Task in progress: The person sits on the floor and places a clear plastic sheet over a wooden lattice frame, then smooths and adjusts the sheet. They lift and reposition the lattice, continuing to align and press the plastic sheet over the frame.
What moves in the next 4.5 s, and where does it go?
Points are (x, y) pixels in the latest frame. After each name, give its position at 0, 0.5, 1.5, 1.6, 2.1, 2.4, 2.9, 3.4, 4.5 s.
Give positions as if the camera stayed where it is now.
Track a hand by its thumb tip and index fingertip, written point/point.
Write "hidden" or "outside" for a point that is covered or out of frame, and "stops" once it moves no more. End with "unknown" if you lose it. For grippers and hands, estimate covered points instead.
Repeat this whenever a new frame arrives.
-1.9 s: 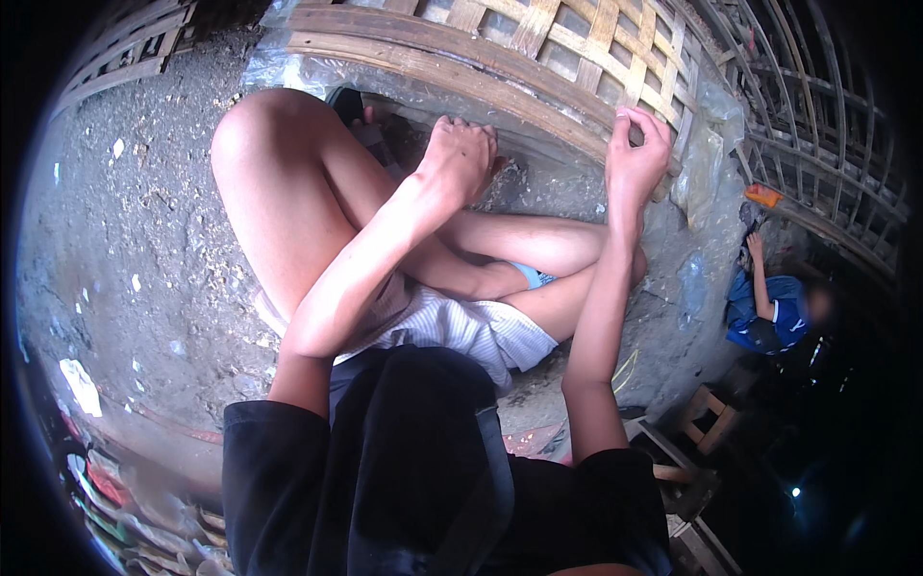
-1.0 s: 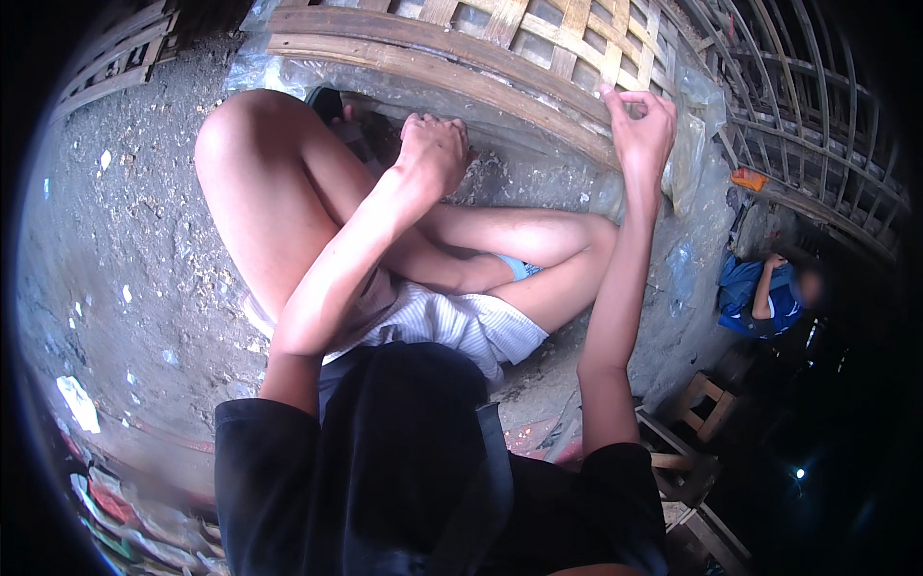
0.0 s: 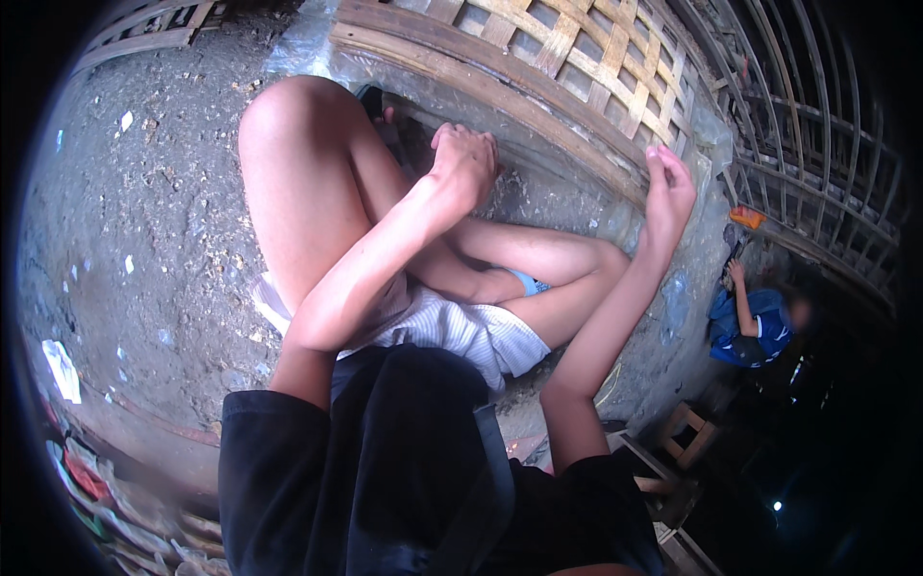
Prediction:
left hand: (501, 171)/(476, 145) (562, 58)/(530, 42) (509, 98)/(491, 91) (488, 177)/(468, 167) (540, 58)/(515, 47) (523, 61)/(499, 51) (463, 143)/(445, 123) (502, 45)/(505, 46) (501, 177)/(503, 167)
right hand: (642, 150)/(642, 153) (532, 182)/(539, 186) (493, 188)/(494, 192) (493, 187)/(493, 188) (495, 180)/(494, 183) (497, 181)/(496, 185) (494, 180)/(493, 184) (495, 180)/(494, 187) (520, 194)/(515, 201)

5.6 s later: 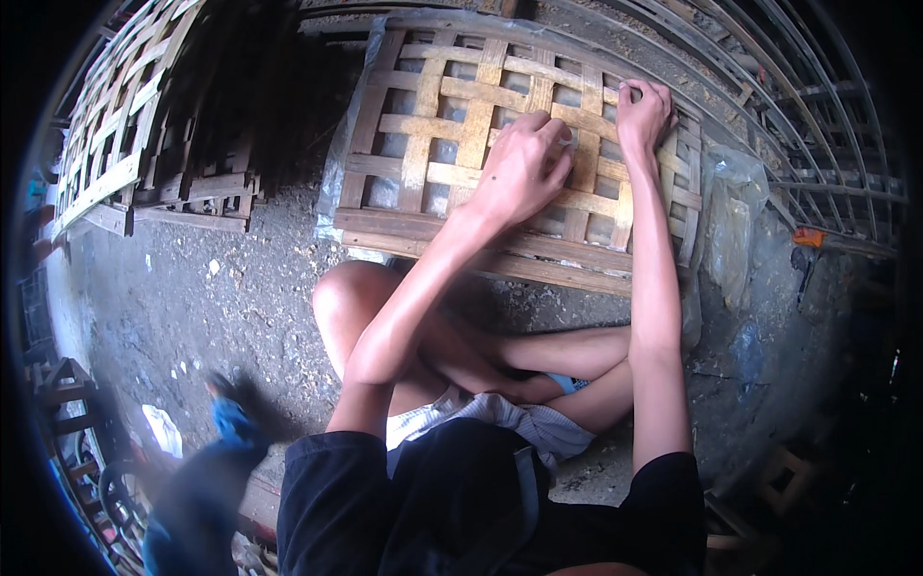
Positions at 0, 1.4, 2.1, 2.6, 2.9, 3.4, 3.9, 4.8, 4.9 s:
left hand: (561, 152)/(561, 140) (565, 154)/(559, 140) (547, 141)/(544, 129) (575, 196)/(588, 147) (366, 140)/(363, 110) (494, 98)/(483, 59) (510, 80)/(501, 43) (353, 88)/(324, 61) (428, 106)/(400, 63)
right hand: (621, 85)/(628, 85) (539, 50)/(527, 43) (648, 143)/(645, 136) (658, 251)/(683, 238) (616, 203)/(657, 183) (618, 204)/(656, 183) (619, 208)/(655, 185) (621, 208)/(658, 187) (616, 193)/(652, 173)

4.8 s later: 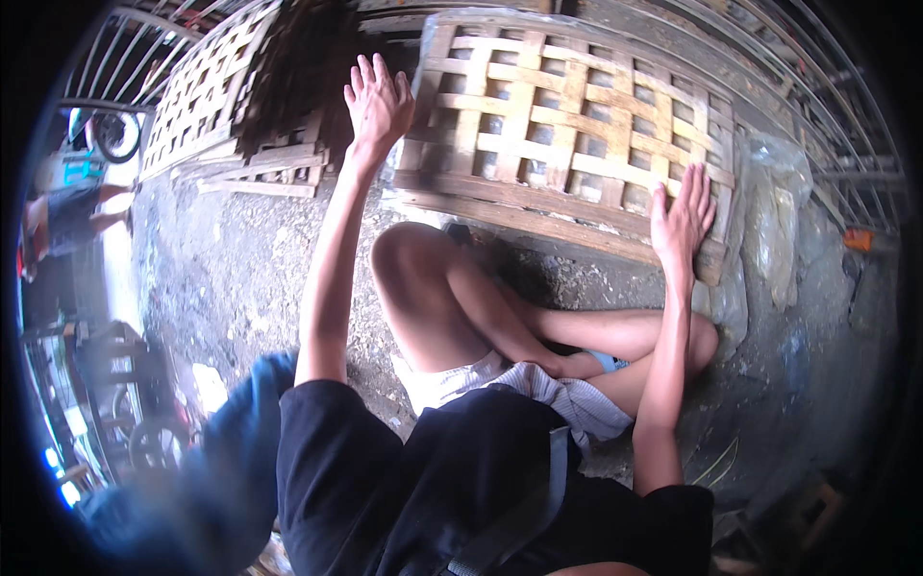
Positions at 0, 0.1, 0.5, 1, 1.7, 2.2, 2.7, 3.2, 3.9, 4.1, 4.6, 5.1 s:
left hand: (405, 77)/(378, 55) (471, 89)/(444, 54) (581, 139)/(570, 91) (586, 139)/(569, 89) (591, 141)/(571, 89) unknown
right hand: (658, 183)/(693, 163) (651, 167)/(685, 149) (656, 137)/(675, 110) (653, 95)/(664, 71) (690, 87)/(700, 89) (730, 112)/(730, 117) (673, 116)/(689, 93) (726, 188)/(749, 167) (754, 189)/(778, 177) (666, 149)/(693, 125) (656, 144)/(686, 121) unknown

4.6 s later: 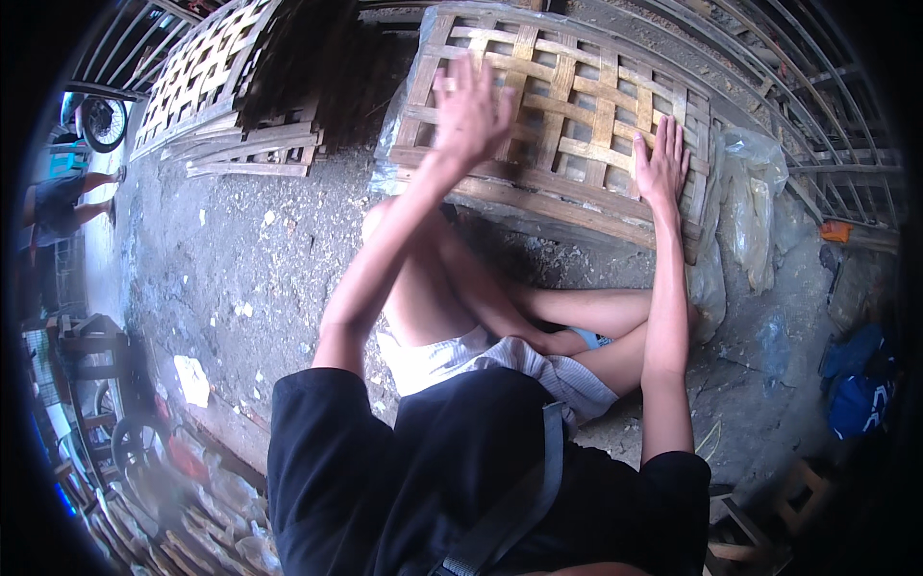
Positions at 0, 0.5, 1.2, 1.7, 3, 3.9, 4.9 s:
left hand: (507, 91)/(480, 57) (407, 108)/(395, 82) (515, 159)/(515, 154) (508, 156)/(511, 149) (507, 156)/(512, 153) (374, 132)/(372, 135) (488, 153)/(489, 153)

